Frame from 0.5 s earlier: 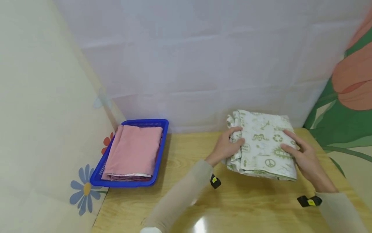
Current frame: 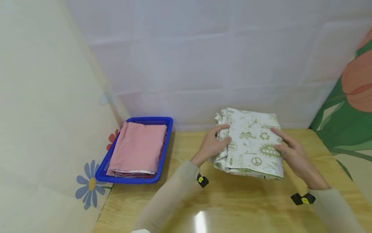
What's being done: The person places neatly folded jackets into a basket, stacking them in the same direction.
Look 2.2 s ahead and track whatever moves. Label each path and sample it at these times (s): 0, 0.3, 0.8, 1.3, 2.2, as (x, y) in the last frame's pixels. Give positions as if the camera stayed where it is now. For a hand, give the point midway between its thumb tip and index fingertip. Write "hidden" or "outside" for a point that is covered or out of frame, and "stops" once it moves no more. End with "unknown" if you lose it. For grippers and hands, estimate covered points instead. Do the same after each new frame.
folded white jacket with green prints: (249, 142) (240, 142) (221, 143) (199, 143) (175, 140)
left hand: (225, 132) (216, 132) (196, 134) (178, 134) (155, 131)
right hand: (266, 135) (257, 134) (236, 136) (215, 136) (189, 134)

